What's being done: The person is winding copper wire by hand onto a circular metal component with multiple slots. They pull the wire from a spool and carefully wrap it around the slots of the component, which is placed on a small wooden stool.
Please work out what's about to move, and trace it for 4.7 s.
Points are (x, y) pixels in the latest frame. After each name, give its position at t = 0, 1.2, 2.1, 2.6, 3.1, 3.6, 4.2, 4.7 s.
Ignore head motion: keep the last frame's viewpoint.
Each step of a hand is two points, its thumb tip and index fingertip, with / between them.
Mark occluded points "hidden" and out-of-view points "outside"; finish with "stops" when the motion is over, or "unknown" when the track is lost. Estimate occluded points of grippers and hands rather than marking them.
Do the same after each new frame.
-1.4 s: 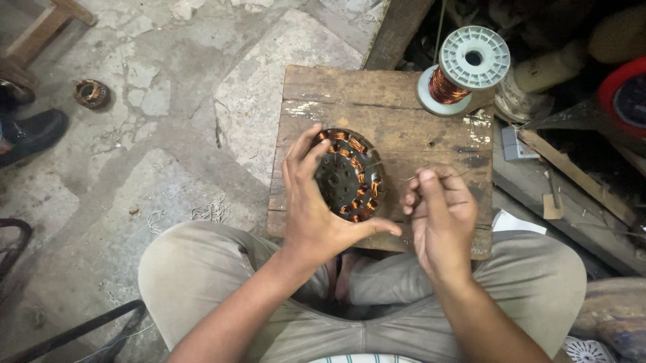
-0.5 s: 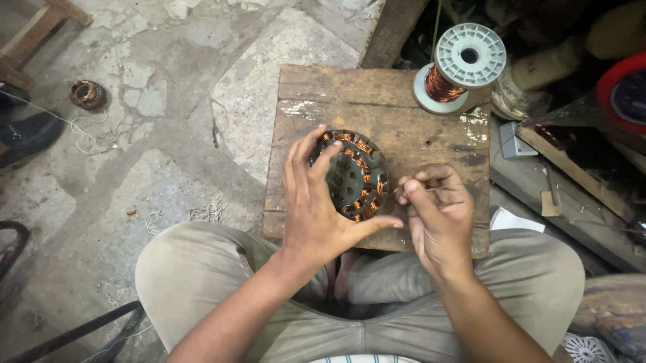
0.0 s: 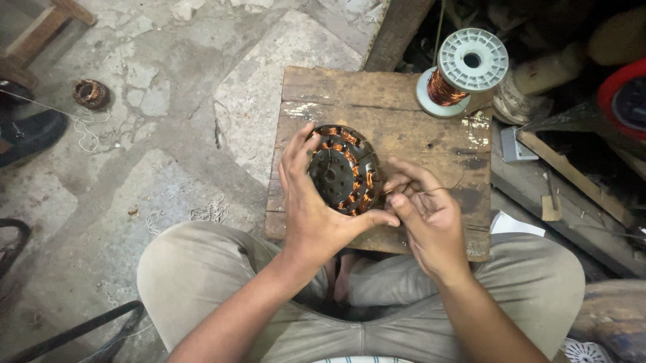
loose strand of copper wire: (402, 194) (403, 187) (398, 189) (409, 194) (398, 188) (423, 181) (405, 193) (398, 199)
left hand: (395, 223)/(312, 135) (396, 227)/(316, 137) (396, 224)/(325, 139) (396, 223)/(316, 139) (398, 226)/(323, 141) (399, 226)/(328, 142) (397, 224)/(324, 141) (396, 223)/(318, 139)
right hand: (394, 200)/(397, 168) (412, 185)/(410, 181) (401, 190)/(401, 188) (422, 191)/(415, 182) (400, 190)/(396, 183) (437, 187)/(433, 182) (393, 201)/(391, 183) (395, 201)/(395, 197)

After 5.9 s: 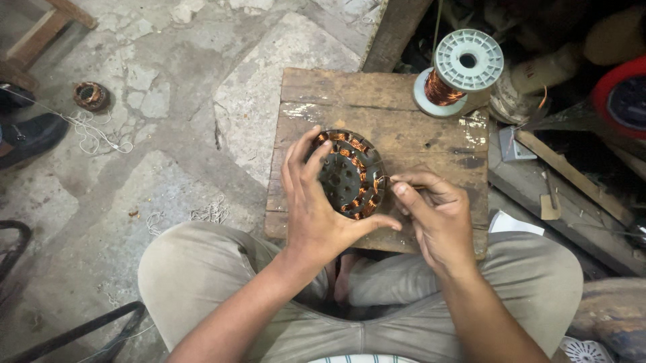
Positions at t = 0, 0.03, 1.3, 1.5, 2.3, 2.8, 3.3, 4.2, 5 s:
loose strand of copper wire: (396, 179) (396, 180) (390, 198) (394, 190) (405, 181) (395, 191) (399, 202) (393, 183) (397, 173)
right hand: (399, 190)/(397, 181) (399, 189)/(398, 181) (385, 206)/(389, 189) (389, 197)/(390, 187) (408, 184)/(412, 179) (386, 201)/(390, 174) (382, 210)/(385, 199) (389, 188)/(383, 171) (401, 176)/(402, 177)

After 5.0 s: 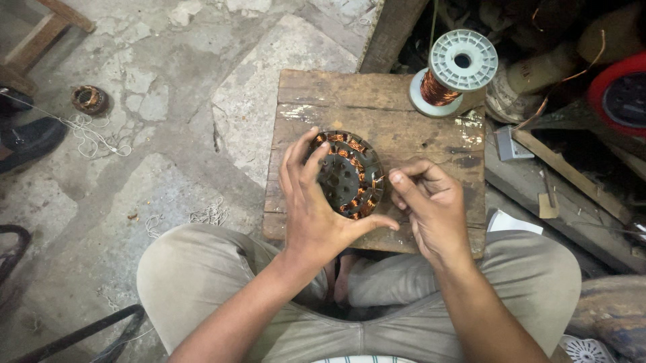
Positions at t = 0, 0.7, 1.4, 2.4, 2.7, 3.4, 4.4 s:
loose strand of copper wire: (395, 172) (426, 178) (390, 179) (400, 194) (413, 189) (391, 184) (394, 183)
left hand: (395, 225)/(323, 144) (395, 222)/(311, 135) (396, 219)/(314, 138) (396, 221)/(317, 141) stops
right hand: (398, 176)/(399, 176) (441, 178)/(428, 185) (389, 187)/(385, 175) (421, 190)/(409, 193) (430, 181)/(411, 191) (387, 190)/(380, 177) (399, 189)/(399, 183)

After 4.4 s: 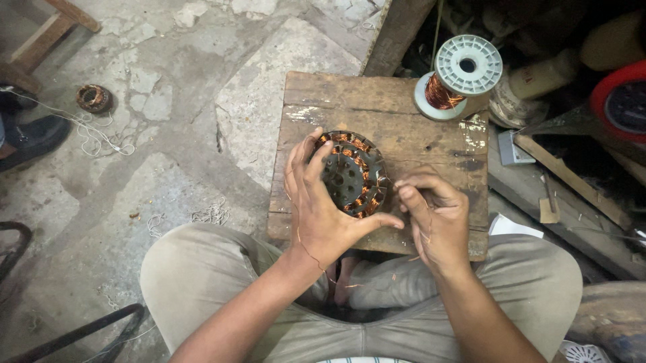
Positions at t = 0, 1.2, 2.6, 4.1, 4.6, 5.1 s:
loose strand of copper wire: (399, 185) (404, 192) (431, 183) (410, 204) (419, 180) (391, 186)
right hand: (404, 191)/(404, 185) (403, 193)/(401, 167) (456, 178)/(432, 192) (421, 198)/(410, 196) (427, 177)/(421, 180) (388, 196)/(387, 178)

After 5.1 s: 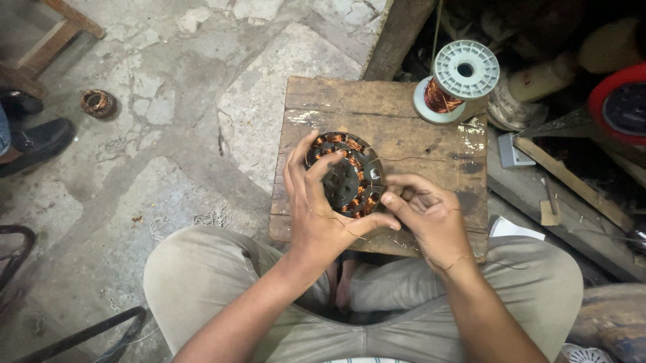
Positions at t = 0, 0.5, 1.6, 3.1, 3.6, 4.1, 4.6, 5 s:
round slotted metal stator with copper coils: (343, 176) (343, 178) (343, 177) (333, 178) (328, 184) (339, 184) stops
gray plastic spool of copper wire: (454, 84) (454, 84) (454, 84) (454, 84) (454, 84) (454, 84) (455, 93) (448, 96)
loose strand of copper wire: (391, 189) (397, 185) (398, 190) (432, 187) (532, 157) (512, 171) (496, 162) (498, 158)
left hand: (397, 224)/(335, 150) (399, 227)/(338, 153) (398, 225)/(337, 152) (382, 211)/(348, 158) (394, 207)/(381, 173) (376, 148)/(401, 120) (442, 126)/(455, 38) (445, 125)/(438, 74)
right hand: (388, 198)/(386, 180) (403, 186)/(399, 184) (395, 196)/(401, 158) (442, 185)/(453, 177) (548, 162)/(523, 154) (525, 169)/(514, 164) (497, 164)/(499, 156) (497, 160)/(504, 148)

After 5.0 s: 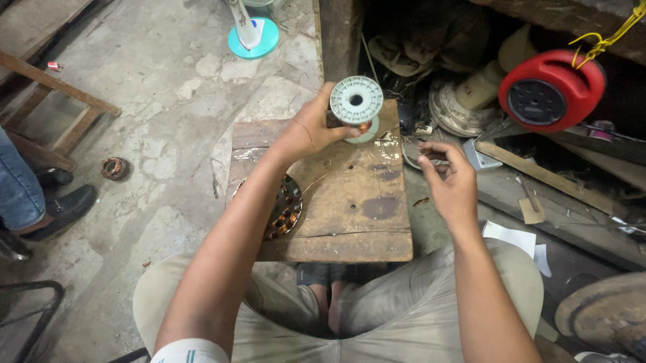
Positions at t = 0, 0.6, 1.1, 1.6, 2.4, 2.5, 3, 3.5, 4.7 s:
gray plastic spool of copper wire: (356, 111) (422, 145) (468, 121) (357, 149) (351, 106) (353, 105) (369, 120) (368, 119) (401, 134)
loose strand of copper wire: (421, 156) (412, 201) hidden hidden (352, 171) (343, 174) (325, 189) (351, 219) (345, 166)
left hand: (359, 136)/(347, 94) (410, 172)/(427, 105) (267, 313)/(295, 284) (292, 223)/(280, 172) (345, 187)/(350, 189) (336, 192)/(339, 191) (315, 205)/(323, 211) (343, 247)/(341, 242) (354, 149)/(359, 135)
right hand: (421, 159)/(424, 147) (425, 180)/(457, 117) (456, 160)/(515, 117) (366, 210)/(407, 125) (360, 156)/(397, 70) (357, 154)/(394, 78) (374, 156)/(365, 159) (364, 156)/(388, 123) (389, 190)/(460, 120)

